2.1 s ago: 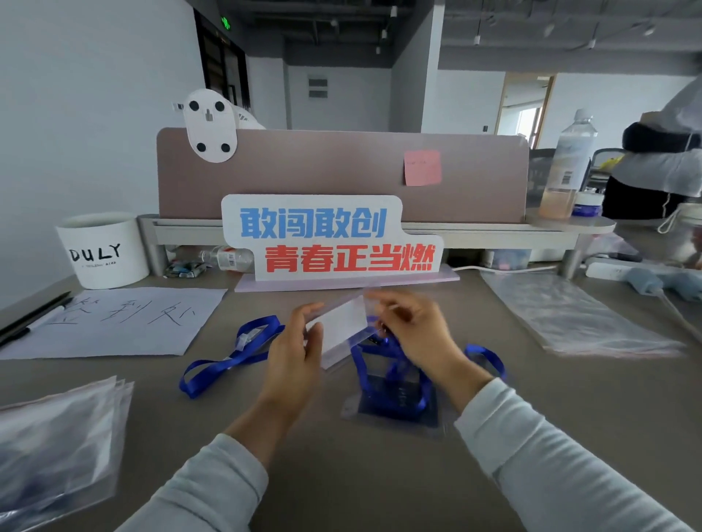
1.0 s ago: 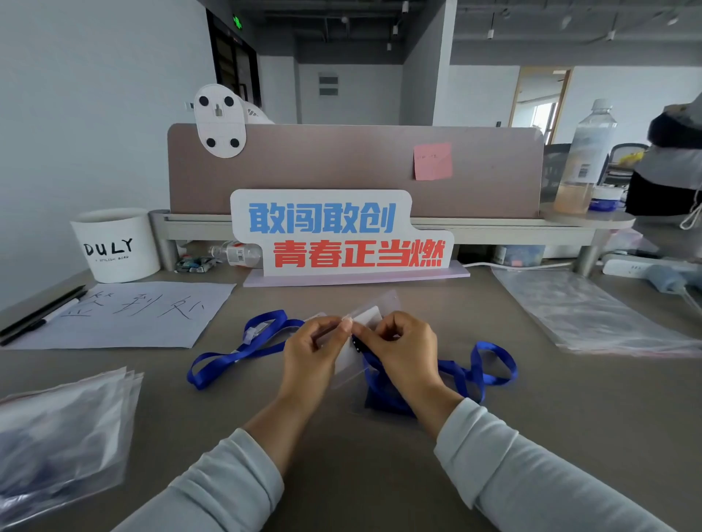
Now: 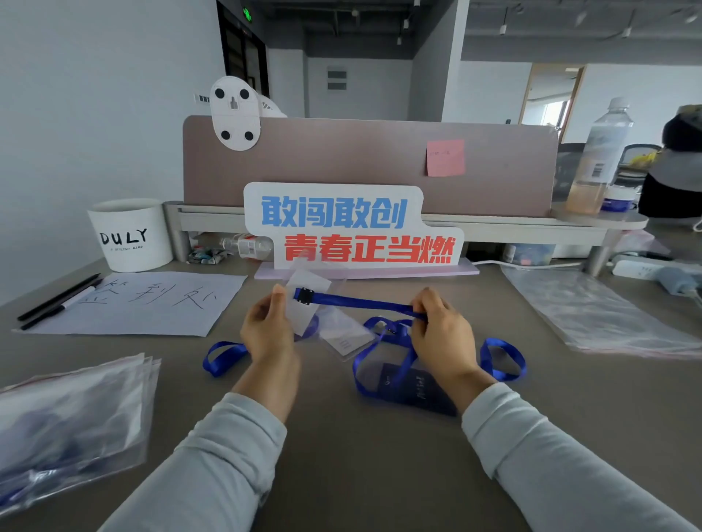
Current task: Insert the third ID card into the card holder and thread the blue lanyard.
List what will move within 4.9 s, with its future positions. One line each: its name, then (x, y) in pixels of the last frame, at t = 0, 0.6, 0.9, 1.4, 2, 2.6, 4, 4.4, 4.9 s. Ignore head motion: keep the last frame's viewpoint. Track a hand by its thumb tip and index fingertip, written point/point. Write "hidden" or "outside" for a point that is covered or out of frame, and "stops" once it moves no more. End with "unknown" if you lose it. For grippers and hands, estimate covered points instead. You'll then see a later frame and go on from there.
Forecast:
clear holder with white card: (304, 301) (338, 299) (359, 302) (365, 311) (368, 314) (346, 312) (363, 381) (354, 346) (315, 312)
blue lanyard: (378, 324) (367, 356) (368, 372) (373, 376) (382, 385) (381, 372) (375, 342) (363, 316) (348, 328)
left hand: (277, 283)/(284, 294) (318, 283)/(317, 286) (340, 290)/(340, 288) (364, 308)/(354, 297) (358, 304)/(355, 297) (323, 283)/(324, 290) (369, 342)/(364, 348) (341, 311)/(340, 315) (298, 296)/(295, 302)
right hand: (418, 313)/(415, 313) (368, 352)/(367, 326) (349, 329)/(355, 321) (362, 316)/(363, 326) (356, 323)/(356, 329) (355, 348)/(354, 344) (407, 296)/(385, 286) (391, 301)/(379, 276) (377, 330)/(373, 306)

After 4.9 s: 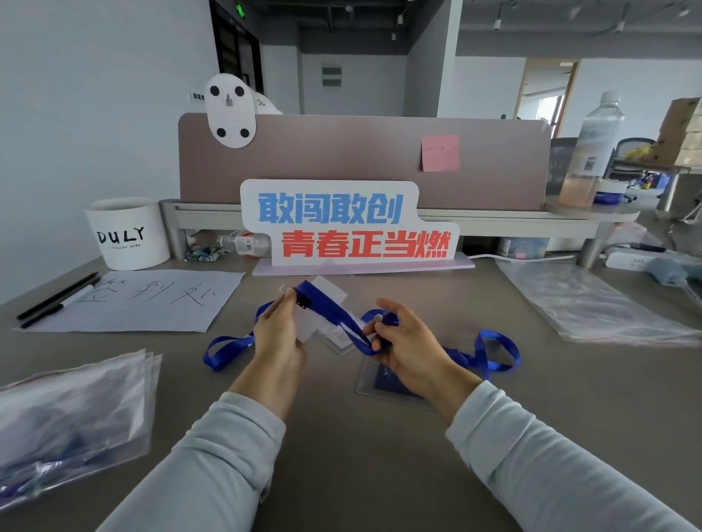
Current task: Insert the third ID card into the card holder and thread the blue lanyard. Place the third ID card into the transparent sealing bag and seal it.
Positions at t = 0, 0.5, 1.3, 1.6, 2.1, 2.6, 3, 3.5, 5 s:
clear holder with white card: (313, 307) (356, 330) (359, 381) (361, 350) (382, 339) (532, 297) (669, 361) (682, 366) (688, 362)
blue lanyard: (346, 321) (348, 331) (362, 363) (362, 349) (392, 317) (547, 311) (669, 364) (678, 369) (676, 363)
transparent zip bag: (590, 304) (590, 304) (590, 304) (590, 304) (590, 304) (590, 304) (590, 304) (593, 307) (605, 319)
left hand: (296, 292)/(293, 297) (343, 302)/(348, 308) (360, 343)/(355, 340) (347, 317)/(347, 317) (376, 309)/(365, 294) (484, 282)/(498, 290) (578, 329)/(583, 326) (596, 334)/(606, 331) (614, 356)/(629, 320)
right hand: (374, 323)/(370, 300) (382, 324)/(366, 321) (385, 306)/(378, 307) (370, 317)/(360, 306) (417, 370)/(397, 340) (568, 308)/(560, 299) (696, 361)/outside outside outside

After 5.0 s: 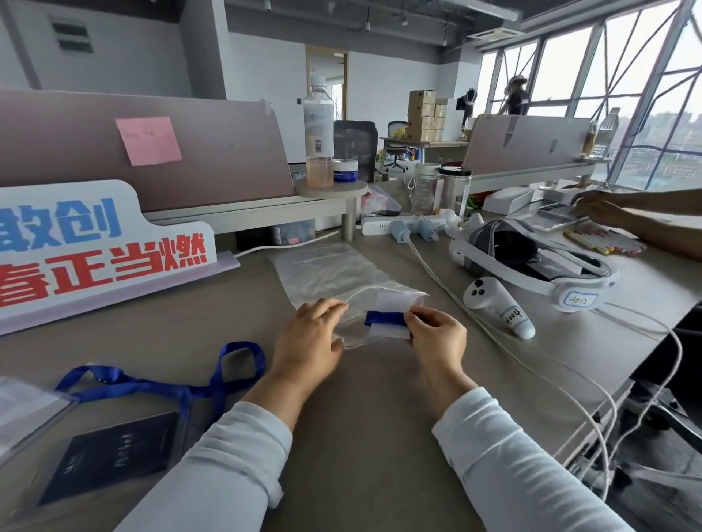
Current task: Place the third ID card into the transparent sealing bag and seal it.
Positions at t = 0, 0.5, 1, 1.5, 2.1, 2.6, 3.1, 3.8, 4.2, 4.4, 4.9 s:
clear holder with white card: (393, 315) (374, 320) (350, 316) (350, 320) (342, 320) (339, 323) (339, 323) (338, 328) (336, 329) stops
blue lanyard: (386, 319) (375, 315) (347, 313) (347, 319) (342, 318) (339, 322) (339, 322) (340, 327) (336, 326) stops
transparent zip bag: (342, 293) (344, 298) (345, 301) (348, 307) (347, 305) (344, 306) stops
left hand: (341, 330)/(348, 293) (351, 347)/(358, 305) (328, 340)/(344, 307) (345, 356)/(350, 335) (333, 352)/(338, 339) (335, 345)/(336, 345) (334, 341)/(335, 343) (336, 346)/(337, 325) (330, 341)/(334, 343) (329, 341)/(329, 342) (329, 337)/(330, 338)
right hand: (407, 314)/(405, 307) (392, 329)/(395, 305) (368, 326)/(364, 310) (392, 336)/(388, 331) (348, 348)/(352, 352) (348, 338)/(348, 343) (349, 338)/(349, 341) (354, 329)/(355, 338) (350, 333)/(352, 340) (351, 332)/(354, 339) (352, 338)/(351, 337)

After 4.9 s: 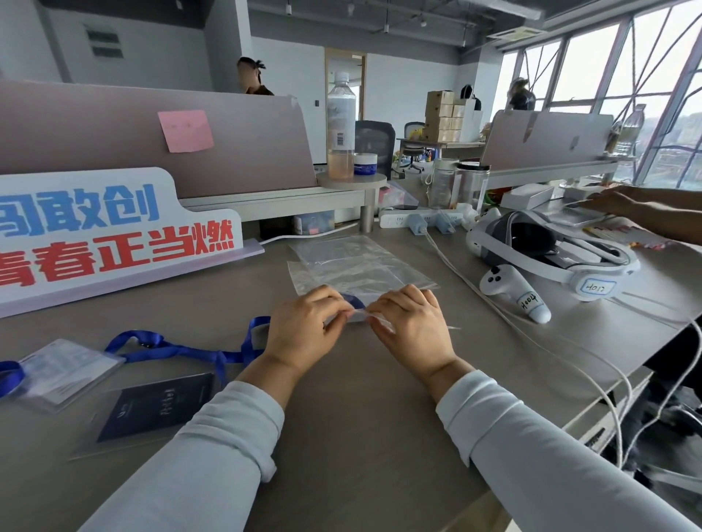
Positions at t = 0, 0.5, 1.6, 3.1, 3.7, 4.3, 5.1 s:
clear holder with white card: (354, 304) (354, 304) (359, 305) (350, 314) (346, 314) (351, 317) (367, 335)
blue lanyard: (353, 302) (353, 302) (355, 305) (339, 313) (334, 314) (338, 318) (364, 337)
transparent zip bag: (364, 291) (365, 291) (367, 296) (361, 309) (362, 308) (360, 307) (378, 308)
left hand: (352, 309)/(353, 312) (353, 312)/(354, 313) (357, 315)/(355, 312) (318, 302)/(318, 306) (316, 297)/(313, 305) (321, 309)/(306, 291) (335, 305)/(323, 312)
right hand: (373, 312)/(372, 312) (368, 316)/(367, 315) (371, 307)/(373, 314) (387, 304)/(394, 315) (392, 309)/(411, 317) (424, 291)/(418, 298) (426, 292)/(423, 301)

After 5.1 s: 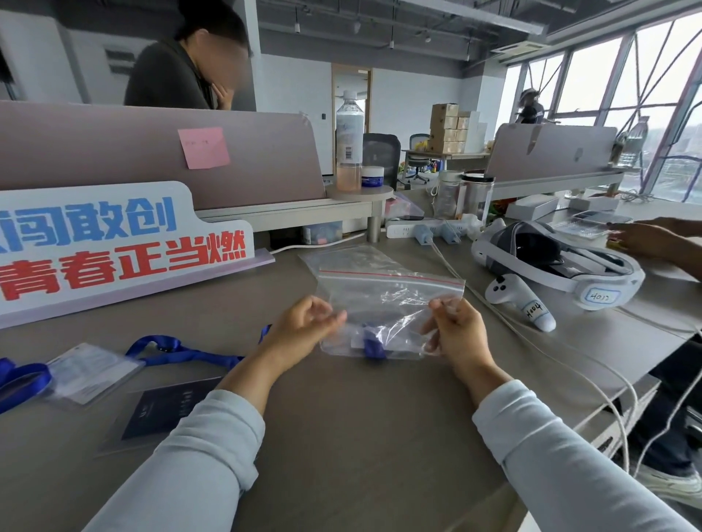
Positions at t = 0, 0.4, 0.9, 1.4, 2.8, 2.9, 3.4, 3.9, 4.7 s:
clear holder with white card: (375, 341) (369, 338) (371, 340) (367, 342) (377, 350) (380, 353) (328, 357) outside hidden
blue lanyard: (373, 343) (360, 337) (361, 344) (355, 344) (368, 354) (373, 358) (328, 360) outside outside
transparent zip bag: (386, 315) (380, 315) (381, 314) (374, 328) (370, 340) (369, 341) (314, 340) outside outside
left hand: (345, 311)/(333, 319) (323, 308)/(323, 314) (320, 316)/(318, 327) (311, 317)/(304, 304) (331, 340)/(336, 330) (329, 344)/(336, 332) (276, 335)/(267, 310) outside unknown
right hand: (433, 300)/(429, 309) (430, 319)/(425, 315) (431, 300)/(434, 305) (427, 318)/(432, 309) (416, 337)/(414, 316) (420, 340)/(410, 322) (367, 331)/(363, 302) (25, 403)/(21, 367) outside

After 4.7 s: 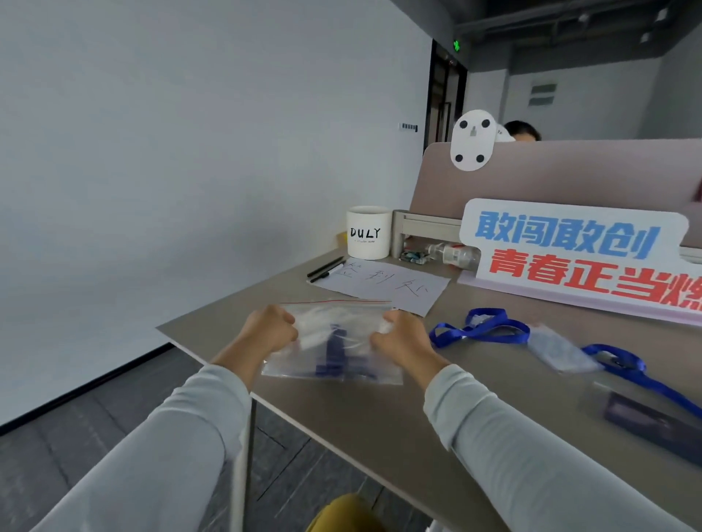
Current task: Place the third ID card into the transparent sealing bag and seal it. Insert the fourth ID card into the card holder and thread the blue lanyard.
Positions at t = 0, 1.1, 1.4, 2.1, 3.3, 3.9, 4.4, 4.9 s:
transparent zip bag: (335, 341) (400, 338) stops
clear holder with navy card: (649, 423) (654, 427) (655, 428) (634, 409) (598, 339) (614, 356) (619, 356) (588, 328)
blue lanyard: (636, 371) (636, 371) (668, 383) (678, 386) outside outside outside (679, 427)
left hand: (289, 335)/(291, 326) (527, 358)/(532, 341) (635, 407)/(640, 384) (635, 416)/(620, 383) (580, 333)/(572, 301) (598, 347)/(599, 331) (615, 346)/(599, 334) (568, 308)/(560, 305)
right hand: (376, 332)/(384, 311) (606, 359)/(595, 350) (700, 403)/(701, 394) (700, 383)/(695, 361) (672, 350)/(680, 352) (639, 351)/(633, 342) (625, 352)/(629, 358) (602, 379)/(608, 366)

